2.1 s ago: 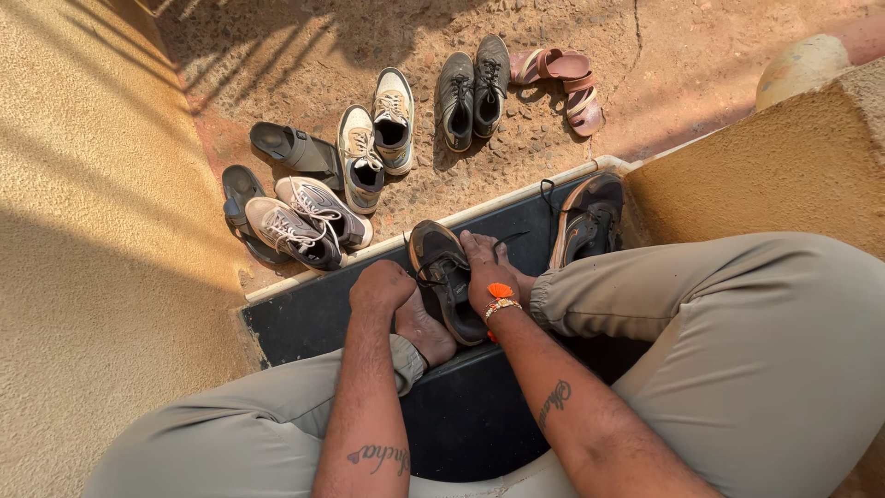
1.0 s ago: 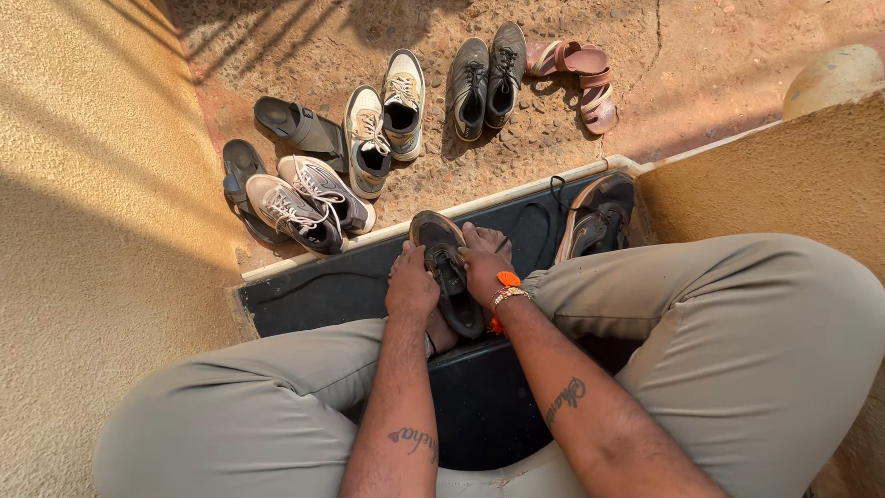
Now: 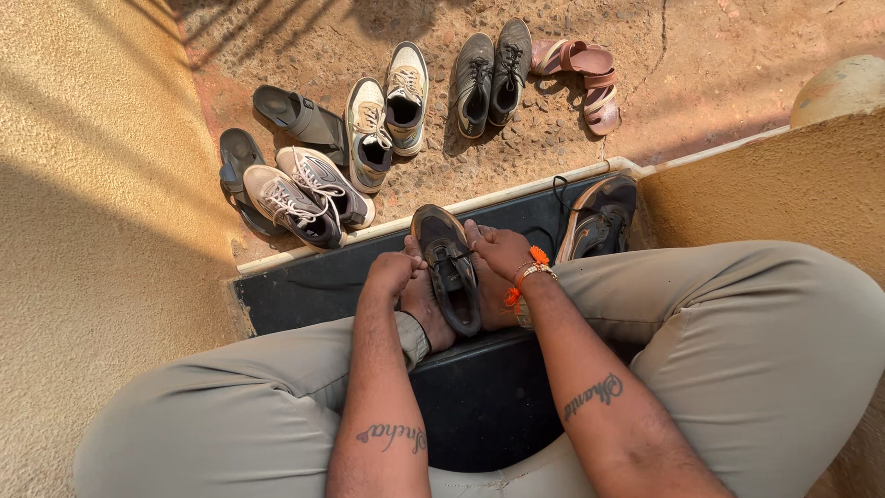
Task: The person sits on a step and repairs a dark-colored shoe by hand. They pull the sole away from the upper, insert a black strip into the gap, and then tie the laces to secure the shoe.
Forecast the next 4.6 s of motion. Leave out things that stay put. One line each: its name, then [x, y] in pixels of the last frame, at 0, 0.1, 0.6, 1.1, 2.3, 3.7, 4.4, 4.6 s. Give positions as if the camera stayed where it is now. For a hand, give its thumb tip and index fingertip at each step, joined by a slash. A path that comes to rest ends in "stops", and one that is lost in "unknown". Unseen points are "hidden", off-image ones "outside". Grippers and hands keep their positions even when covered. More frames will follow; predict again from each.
dark sneaker with tan sole: [447, 268] [448, 268] [447, 275] [442, 262] [455, 291] [455, 291] [449, 269] [451, 263]
black shoelace: [444, 259] [448, 256] [443, 252] [443, 253] [446, 266] [447, 243] [475, 262] [462, 261]
left hand: [421, 259]/[425, 267] [417, 243]/[421, 251] [239, 197]/[259, 153] [442, 270]/[432, 264] [263, 225]/[233, 222] [445, 227]/[437, 242] [450, 279]/[436, 271] [453, 289]/[438, 278]
right hand: [470, 232]/[475, 245] [470, 225]/[483, 241] [535, 112]/[497, 138] [450, 265]/[461, 262] [497, 168]/[484, 173] [445, 253]/[440, 212] [532, 197]/[534, 187] [485, 230]/[485, 220]

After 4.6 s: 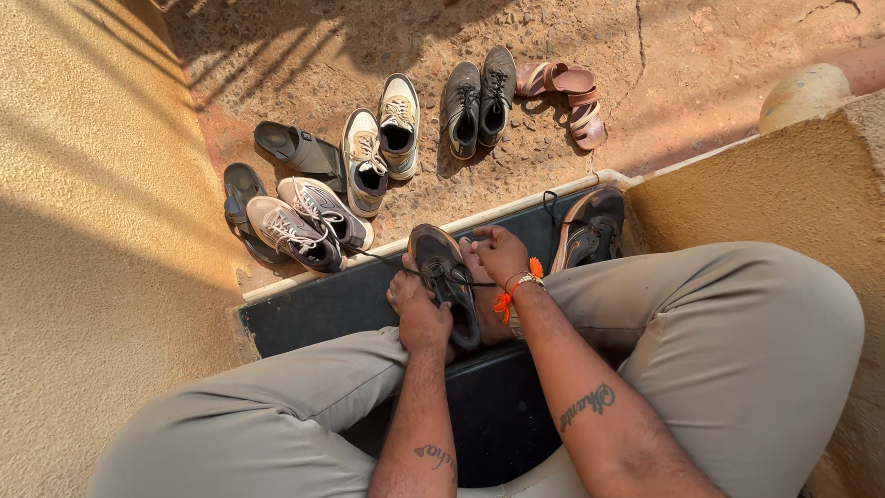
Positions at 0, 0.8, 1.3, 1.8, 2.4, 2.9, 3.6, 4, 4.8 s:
dark sneaker with tan sole: [445, 282] [444, 276] [446, 271] [444, 277] [450, 284] [462, 297] [458, 305] [446, 278] [448, 287]
black shoelace: [458, 279] [438, 286] [440, 276] [437, 279] [441, 276] [444, 281] [403, 242] [413, 288] [434, 276]
left hand: [449, 307]/[434, 297] [433, 305]/[434, 296] [436, 307]/[437, 300] [430, 296]/[431, 298] [402, 289]/[409, 291] [435, 281]/[447, 283] [383, 261]/[390, 258] [325, 280]/[240, 280] [423, 270]/[426, 282]
right hand: [479, 248]/[478, 238] [447, 290]/[451, 274] [446, 308]/[453, 304] [454, 287]/[462, 255] [465, 245]/[467, 226] [453, 280]/[445, 264] [426, 234]/[426, 222] [453, 306]/[465, 277] [467, 298]/[468, 241]

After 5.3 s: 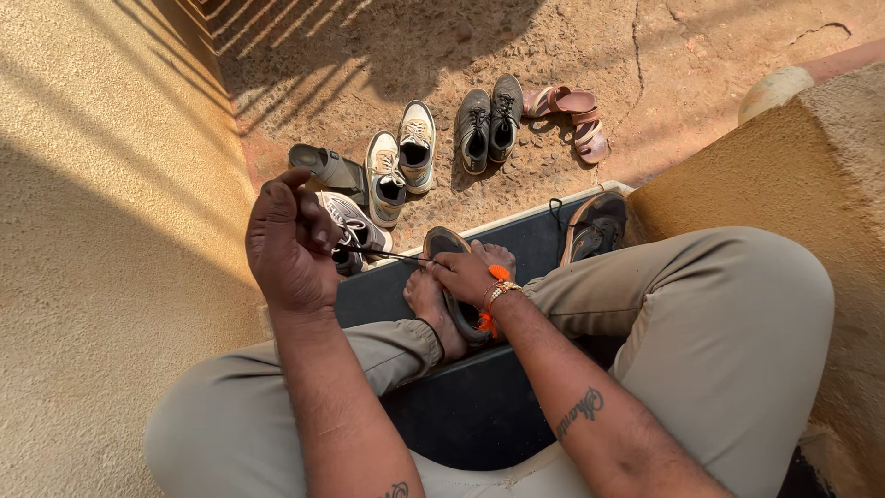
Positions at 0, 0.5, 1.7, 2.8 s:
black shoelace: [396, 257] [383, 227] [392, 287] [449, 244]
left hand: [279, 197]/[303, 185] [377, 241]/[381, 229] [454, 270]/[450, 269] [423, 258]/[428, 253]
right hand: [429, 268]/[435, 274] [396, 214]/[384, 195] [470, 269]/[463, 269] [485, 228]/[482, 224]

